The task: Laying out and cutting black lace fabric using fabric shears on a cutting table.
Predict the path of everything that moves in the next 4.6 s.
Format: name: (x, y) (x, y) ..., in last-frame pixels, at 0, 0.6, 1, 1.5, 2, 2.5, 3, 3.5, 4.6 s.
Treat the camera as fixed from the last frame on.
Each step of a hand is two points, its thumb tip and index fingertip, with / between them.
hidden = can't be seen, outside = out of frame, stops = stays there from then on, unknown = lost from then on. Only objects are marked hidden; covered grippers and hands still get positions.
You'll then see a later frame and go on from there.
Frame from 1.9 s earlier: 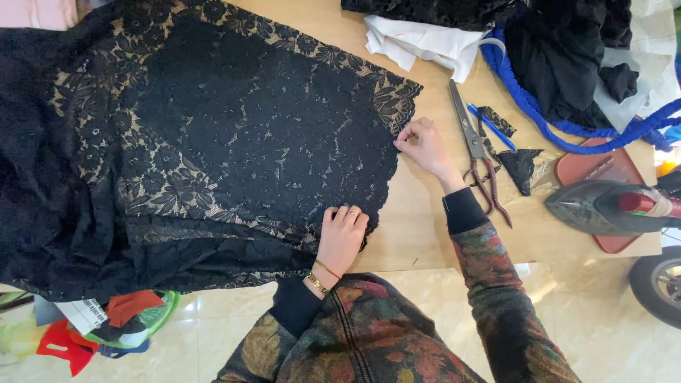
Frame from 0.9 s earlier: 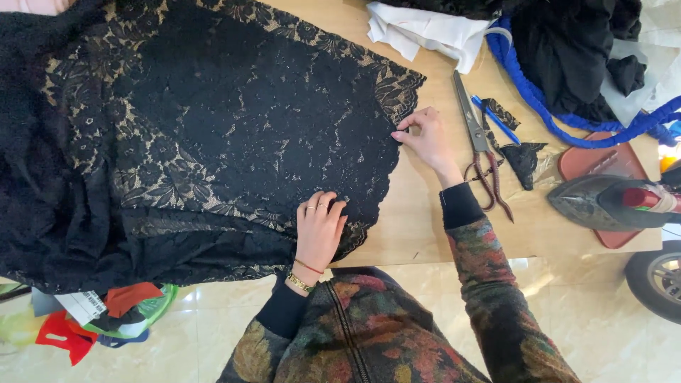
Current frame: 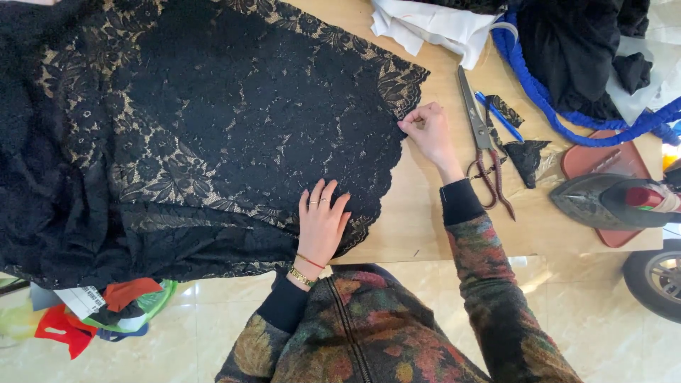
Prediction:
black lace fabric: (213, 136) (212, 136) (212, 132) (207, 138) (201, 150) (197, 150) (194, 154) (189, 150) (210, 120)
left hand: (347, 212)/(347, 197) (351, 213)/(350, 199) (350, 213)/(348, 197) (353, 218)/(352, 202) (309, 268)/(298, 248) (311, 259)/(297, 253) (310, 258)/(299, 252) (260, 206)/(248, 195) (304, 140)/(294, 105)
right hand: (400, 125)/(404, 123) (400, 125)/(405, 123) (432, 116)/(430, 109) (353, 152)/(356, 128) (335, 158)/(335, 132) (311, 216)/(290, 207) (289, 212)/(291, 210) (309, 205)/(309, 199) (395, 209)/(403, 198)

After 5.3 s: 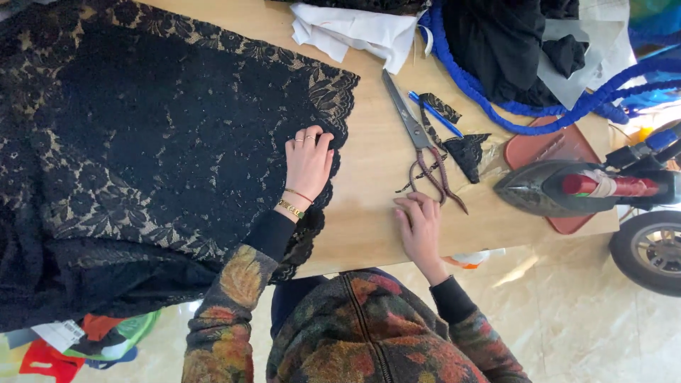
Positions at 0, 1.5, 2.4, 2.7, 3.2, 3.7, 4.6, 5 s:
black lace fabric: (154, 154) (154, 160) (154, 159) (155, 162) (152, 170) (154, 178) (149, 177) (149, 175)
left hand: (330, 151)/(329, 139) (319, 187)/(320, 179) (351, 181)/(345, 142) (357, 186)/(356, 148) (310, 276)/(300, 256) (300, 276)/(301, 272) (308, 238)/(299, 225) (279, 229)/(264, 222)
right hand: (397, 209)/(396, 202) (394, 209)/(394, 203) (395, 209)/(396, 203) (396, 209)/(396, 203) (395, 210)/(394, 205) (391, 214)/(390, 210) (332, 268)/(319, 253) (332, 266)/(319, 253)

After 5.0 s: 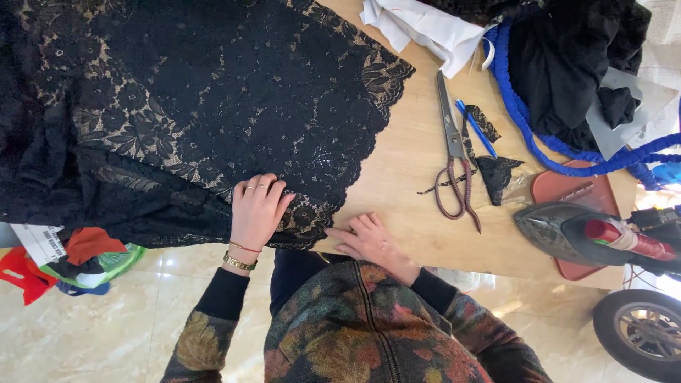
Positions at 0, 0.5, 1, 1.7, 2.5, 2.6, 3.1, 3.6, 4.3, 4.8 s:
black lace fabric: (187, 106) (187, 108) (185, 107) (191, 105) (187, 107) (187, 109) (177, 120) (195, 133) (205, 136) (207, 137)
fabric shears with maroon handles: (454, 147) (454, 147) (454, 147) (454, 147) (454, 147) (454, 147) (451, 146) (479, 161) (427, 233) (427, 237)
left hand: (295, 196)/(282, 185) (325, 202)/(321, 187) (318, 207)/(307, 174) (325, 239)/(322, 219) (324, 239)/(325, 232) (324, 237)/(325, 231) (320, 234)/(320, 234) (328, 232)/(326, 227) (335, 225)/(330, 225) (337, 225)/(331, 225)
right hand: (335, 247)/(326, 231) (334, 247)/(327, 230) (335, 247)/(327, 231) (335, 247)/(330, 229) (406, 202)/(406, 194) (439, 191)/(444, 182) (447, 192)/(461, 175) (472, 201)/(486, 180) (462, 235)/(458, 265) (462, 233)/(457, 264)

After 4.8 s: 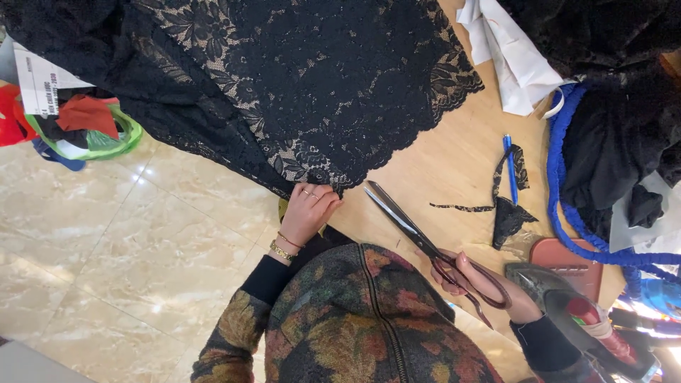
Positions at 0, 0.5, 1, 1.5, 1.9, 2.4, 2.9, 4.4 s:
fabric shears with maroon handles: (426, 245) (398, 235) (396, 235) (396, 234) (395, 234) (397, 235) (397, 236) (406, 238)
left hand: (341, 199)/(336, 196) (340, 199)/(337, 198) (204, 130)/(180, 137) (219, 144)/(212, 153) (253, 128)/(236, 115) (290, 123)/(259, 102) (303, 132)/(268, 109) (390, 176)/(386, 164)
right hand: (463, 254)/(440, 282) (425, 243)/(404, 261) (418, 244)/(399, 256) (416, 243)/(398, 255) (416, 246)/(396, 251) (410, 245)/(392, 252) (405, 247)/(398, 264) (407, 246)/(400, 256)

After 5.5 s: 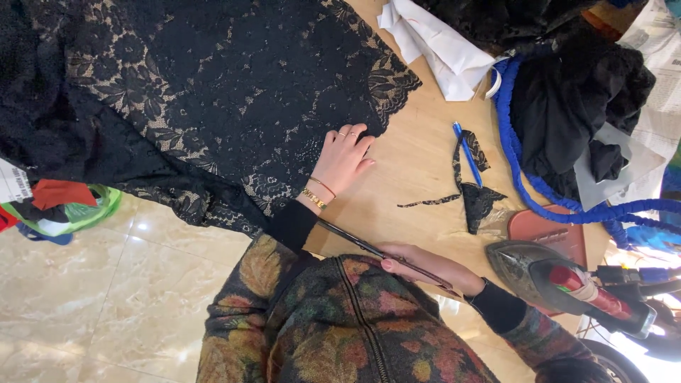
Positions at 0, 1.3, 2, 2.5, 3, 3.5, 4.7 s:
black lace fabric: (197, 94) (192, 108) (193, 109) (192, 113) (194, 112) (198, 113) (208, 113)
fabric shears with maroon handles: (369, 248) (397, 250) (369, 239) (370, 236) (357, 225) (345, 219) (335, 209)
left hand: (371, 162)/(372, 141) (297, 221)/(296, 220) (300, 222)/(297, 223) (298, 222)/(296, 224) (298, 221)/(296, 223) (296, 222)/(294, 224) (277, 214)/(259, 208)
right hand: (374, 258)/(371, 264) (428, 254)/(417, 284) (386, 243)/(380, 267) (380, 243)/(363, 238) (369, 234)/(352, 228) (357, 226)/(343, 224) (342, 214)/(331, 218)

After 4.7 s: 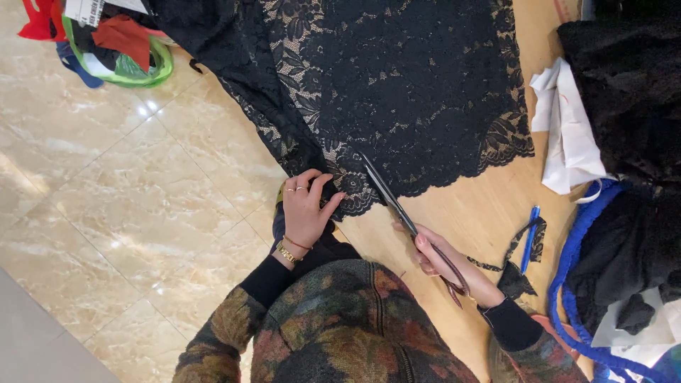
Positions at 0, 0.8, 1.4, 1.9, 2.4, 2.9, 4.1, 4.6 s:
black lace fabric: (346, 66) (339, 60) stops
fabric shears with maroon handles: (406, 221) (411, 202) (420, 184) (426, 177) (421, 169) (421, 163) (410, 153) (404, 148)
right hand: (417, 231)/(393, 226) (423, 213)/(402, 209) (435, 194)/(415, 193) (440, 186)/(423, 185) (433, 177)/(416, 176) (434, 170)/(415, 170) (427, 166)/(409, 157) (419, 155)/(401, 156)

